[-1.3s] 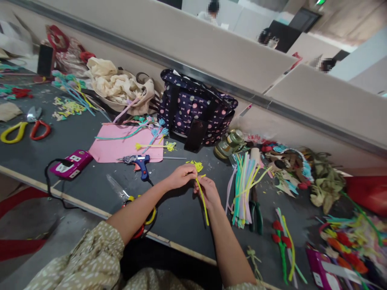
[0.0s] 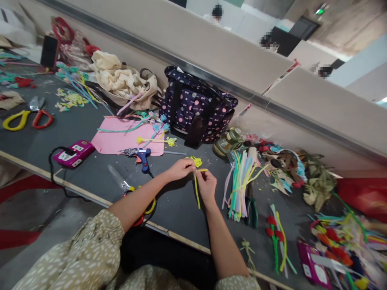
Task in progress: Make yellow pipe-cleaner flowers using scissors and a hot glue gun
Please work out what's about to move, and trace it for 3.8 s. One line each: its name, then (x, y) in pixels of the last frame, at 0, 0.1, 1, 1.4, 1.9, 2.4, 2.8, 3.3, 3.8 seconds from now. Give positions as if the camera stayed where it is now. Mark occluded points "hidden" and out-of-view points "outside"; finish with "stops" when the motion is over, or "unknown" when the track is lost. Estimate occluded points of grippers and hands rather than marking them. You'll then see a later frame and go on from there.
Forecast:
yellow pipe cleaner: (197, 187) (196, 187) (203, 189) (203, 169) (202, 170) (202, 188) (200, 170) (202, 170) (203, 188)

